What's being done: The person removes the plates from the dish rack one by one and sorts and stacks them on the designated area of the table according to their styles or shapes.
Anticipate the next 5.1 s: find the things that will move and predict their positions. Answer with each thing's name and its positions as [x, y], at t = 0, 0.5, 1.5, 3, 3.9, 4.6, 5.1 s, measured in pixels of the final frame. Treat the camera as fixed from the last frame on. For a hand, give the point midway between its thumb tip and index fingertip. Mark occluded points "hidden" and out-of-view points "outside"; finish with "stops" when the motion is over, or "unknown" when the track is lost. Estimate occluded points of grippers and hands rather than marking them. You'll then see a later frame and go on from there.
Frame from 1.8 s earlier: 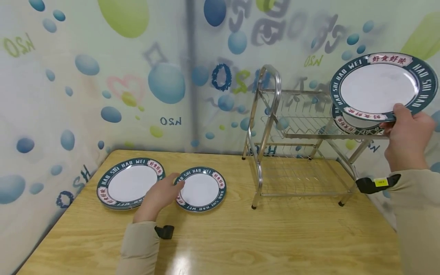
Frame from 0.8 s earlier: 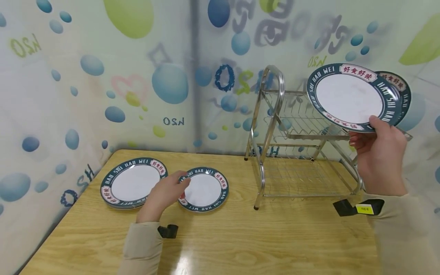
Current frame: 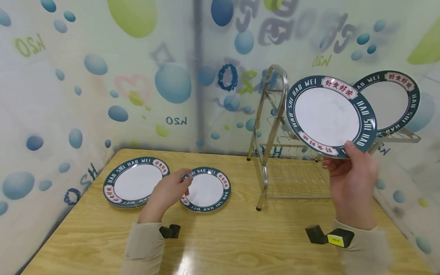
small white plate with teal lettered rim: [331, 117] [320, 125] [295, 131] [261, 142] [241, 152] [235, 152] [235, 154]
left hand: [189, 175] [190, 174] [196, 175] [215, 176] [210, 180] [207, 176] [206, 173]
right hand: [346, 137] [335, 148] [308, 154] [278, 160] [258, 167] [251, 169] [251, 168]

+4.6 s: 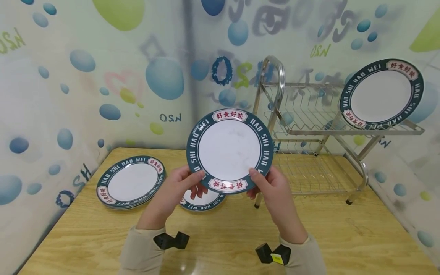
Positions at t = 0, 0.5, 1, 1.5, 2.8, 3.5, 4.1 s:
small white plate with teal lettered rim: [230, 150] [229, 153] [225, 155] [220, 158] [210, 163] [203, 163] [200, 164]
left hand: [201, 176] [199, 173] [194, 162] [188, 155] [182, 155] [179, 155] [177, 155]
right hand: [247, 168] [247, 166] [249, 162] [256, 157] [309, 149] [353, 150] [382, 131]

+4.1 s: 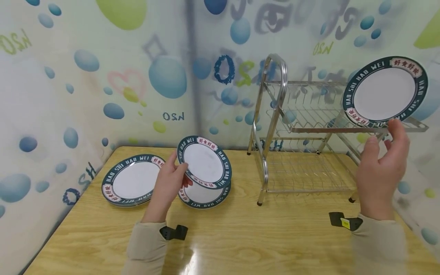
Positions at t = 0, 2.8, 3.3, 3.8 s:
small white plate with teal lettered rim: [203, 163] [202, 175] [200, 177] [200, 178]
small white plate with teal lettered rim: [385, 92] hidden hidden [409, 79]
left hand: [180, 153] [180, 165] [176, 168] [174, 171]

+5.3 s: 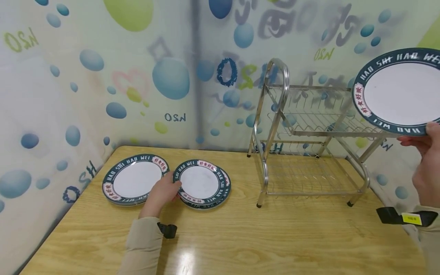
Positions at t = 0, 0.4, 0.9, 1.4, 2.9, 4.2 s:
small white plate with teal lettered rim: [406, 92] [376, 97] [342, 104] [312, 111] [271, 126] [228, 146]
left hand: [172, 178] [173, 178] [173, 181] [175, 184] [196, 167] [193, 154]
right hand: [424, 122] [394, 127] [359, 133] [329, 141] [288, 154] [250, 165]

